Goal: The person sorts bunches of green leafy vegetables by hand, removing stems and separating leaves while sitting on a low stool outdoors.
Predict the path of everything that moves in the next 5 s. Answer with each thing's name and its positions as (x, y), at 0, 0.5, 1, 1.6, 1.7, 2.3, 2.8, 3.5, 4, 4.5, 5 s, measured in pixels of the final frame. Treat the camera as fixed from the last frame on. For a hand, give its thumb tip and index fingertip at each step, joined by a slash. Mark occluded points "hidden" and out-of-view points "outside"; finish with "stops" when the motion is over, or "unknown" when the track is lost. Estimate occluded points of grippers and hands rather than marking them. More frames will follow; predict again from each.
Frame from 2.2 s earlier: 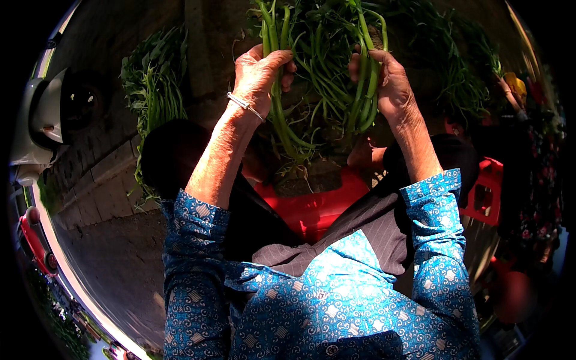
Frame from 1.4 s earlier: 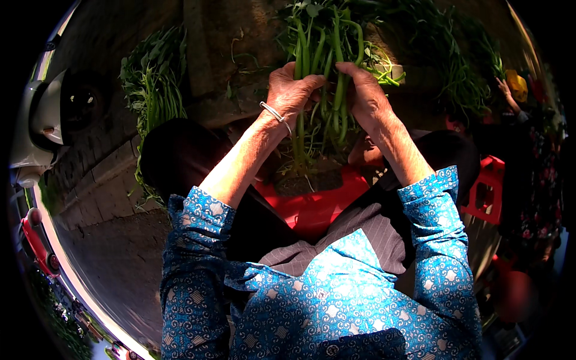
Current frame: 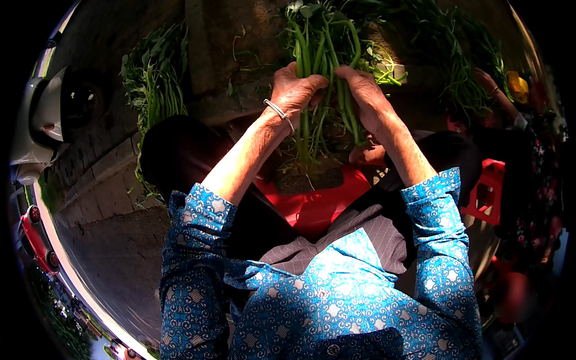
bunch of water spinach stalks: (307, 81) (297, 80) (280, 77) (294, 77) (296, 78) (295, 81) (303, 91) (303, 82) (305, 89) (306, 92) (284, 77)
large bunch of leafy water spinach: (341, 72) (340, 75) (360, 61) (343, 68) (345, 67) (348, 64) (346, 66) (331, 72) (335, 68) (343, 65) (328, 47)
left hand: (326, 78)/(323, 73) (318, 72)/(313, 70) (297, 61)/(297, 64) (317, 71)/(314, 75) (317, 70)/(316, 77) (312, 72)/(315, 72) (323, 81)/(322, 82) (321, 79)/(322, 83) (317, 81)/(322, 85) (320, 83)/(322, 85) (294, 50)/(296, 56)
right hand: (340, 66)/(328, 76) (337, 76)/(333, 77) (355, 59)/(348, 54) (335, 70)/(329, 68) (337, 70)/(330, 68) (339, 65)/(332, 63) (345, 61)/(337, 62) (330, 71)/(322, 84) (323, 79)/(326, 96) (312, 104)/(324, 108) (333, 61)/(331, 64)

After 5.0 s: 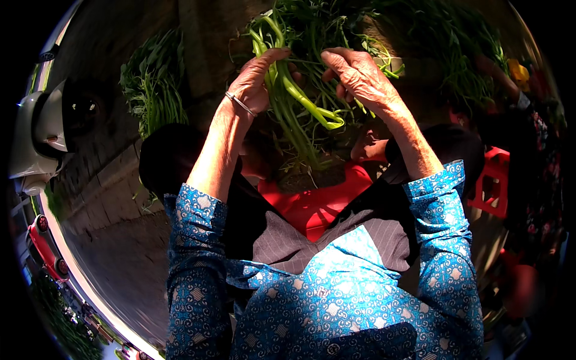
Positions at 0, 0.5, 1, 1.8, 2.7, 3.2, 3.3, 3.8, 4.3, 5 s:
bunch of water spinach stalks: (277, 76) (202, 66) (211, 64) (93, 94) hidden hidden hidden hidden hidden hidden
left hand: (285, 48)/(288, 54) (193, 31)/(221, 26) (209, 34)/(230, 34) (91, 48)/(89, 51) (153, 111)/(136, 114) (182, 38)/(177, 36) (226, 25)/(222, 22) (254, 34)/(251, 33) (261, 33)/(257, 32) (266, 33)/(262, 34)
right hand: (325, 56)/(325, 60) (339, 58)/(335, 62) (330, 76)/(327, 78) (333, 83)/(338, 85) (350, 60)/(350, 61) (339, 86)/(342, 79) (335, 85)/(340, 73) (318, 70)/(329, 58) (318, 72)/(325, 64) (334, 45)/(338, 49)

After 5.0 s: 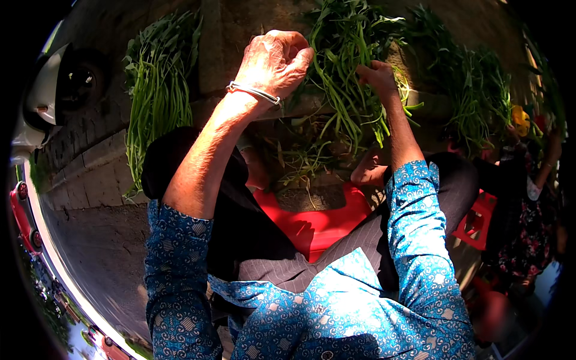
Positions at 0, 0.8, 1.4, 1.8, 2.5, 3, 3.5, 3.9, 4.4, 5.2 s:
small bunch of thick water spinach stalks: hidden (335, 75) (401, 15) (437, 21) (346, 80) (315, 85) (309, 94) (288, 85) (267, 84) (237, 86)
left hand: (310, 52)/(303, 49) (311, 54)/(303, 52) (315, 41)/(310, 40) (299, 21)/(300, 22) (317, 47)/(325, 82) (317, 79)/(328, 83) (320, 86)/(323, 84) (285, 54)/(298, 55) (258, 37)/(276, 39) (212, 22)/(237, 18)
right hand: (356, 69)/(358, 73) (328, 91)/(335, 84) outside/(392, 5) outside (331, 105)/(333, 93) (307, 131)/(315, 109) (341, 96)/(333, 99) (401, 79)/(386, 74) (414, 80)/(400, 76) (359, 146)/(352, 147)

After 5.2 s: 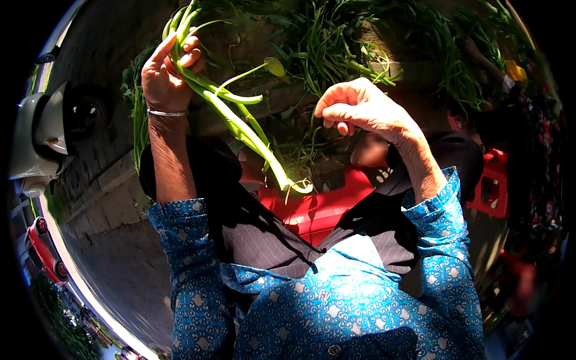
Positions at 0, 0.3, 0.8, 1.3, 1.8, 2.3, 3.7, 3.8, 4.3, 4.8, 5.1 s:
small bunch of thick water spinach stalks: (203, 85) (200, 85) (185, 76) (181, 69) (183, 70) (181, 63) (183, 57) (184, 56) (188, 54) (197, 53) (198, 54)
left hand: (170, 39)/(190, 31) (166, 39)/(188, 30) (149, 43)/(164, 38) (145, 44)/(156, 41) (145, 45)/(155, 42) (141, 45)/(153, 40) (141, 45)/(152, 39) (142, 44)/(153, 39) (148, 40)/(156, 36) (156, 35)/(166, 32) (155, 33)/(172, 26)
right hand: (325, 113)/(320, 117) (308, 170)/(310, 165) (321, 122)/(320, 122) (326, 115)/(328, 113) (324, 118)/(328, 116) (346, 75)/(343, 78) (373, 51)/(366, 56) (353, 64)/(349, 73) (302, 102)/(312, 118) (308, 122)/(314, 125) (313, 126)/(320, 127)

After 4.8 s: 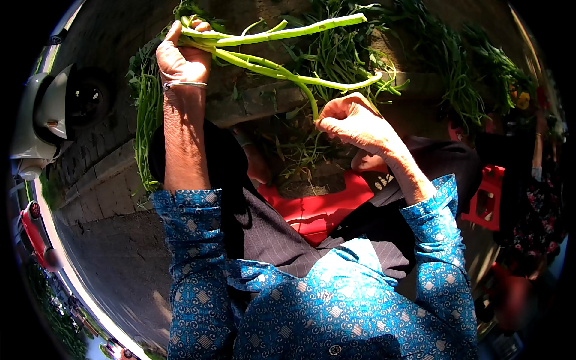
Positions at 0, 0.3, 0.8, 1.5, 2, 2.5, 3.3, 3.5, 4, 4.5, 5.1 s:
small bunch of thick water spinach stalks: (216, 46) (218, 46) (216, 49) (202, 45) (201, 48) (196, 53) (221, 63) (229, 58) (217, 62) (217, 68) (217, 74)
left hand: (177, 22)/(186, 20) (177, 20)/(194, 15) (177, 18)/(196, 11) (156, 26)/(173, 17) (155, 25)/(174, 15) (151, 27)/(172, 13) (198, 23)/(224, 4) (210, 20)/(240, 5) (196, 17)/(217, 3) (202, 15)/(222, 7) (206, 28)/(222, 21)
right hand: (322, 124)/(326, 128) (326, 128)/(332, 130) (319, 136)/(327, 134) (331, 109)/(328, 113) (348, 99)/(337, 108) (333, 111)/(330, 118) (310, 98)/(312, 93) (316, 102)/(318, 103) (321, 129)/(321, 128) (311, 121)/(317, 122) (362, 61)/(350, 58)

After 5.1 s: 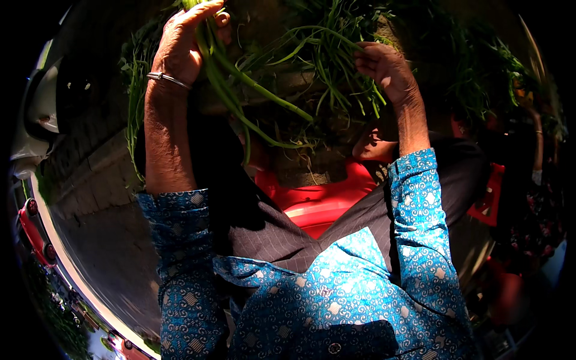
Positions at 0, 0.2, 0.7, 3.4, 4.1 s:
small bunch of thick water spinach stalks: (214, 56) (216, 53) (238, 52) (170, 65) (192, 51)
single water spinach stalk: (311, 29) (326, 19) (265, 25) (202, 50) (226, 36)
left hand: (202, 6)/outside (211, 5)/(228, 1) (251, 3)/(253, 3) (136, 26)/(160, 16) outside
right hand: (372, 47)/(359, 43) (369, 52)/(355, 45) (305, 63)/(299, 55) (292, 125)/(292, 122) (312, 107)/(308, 108)

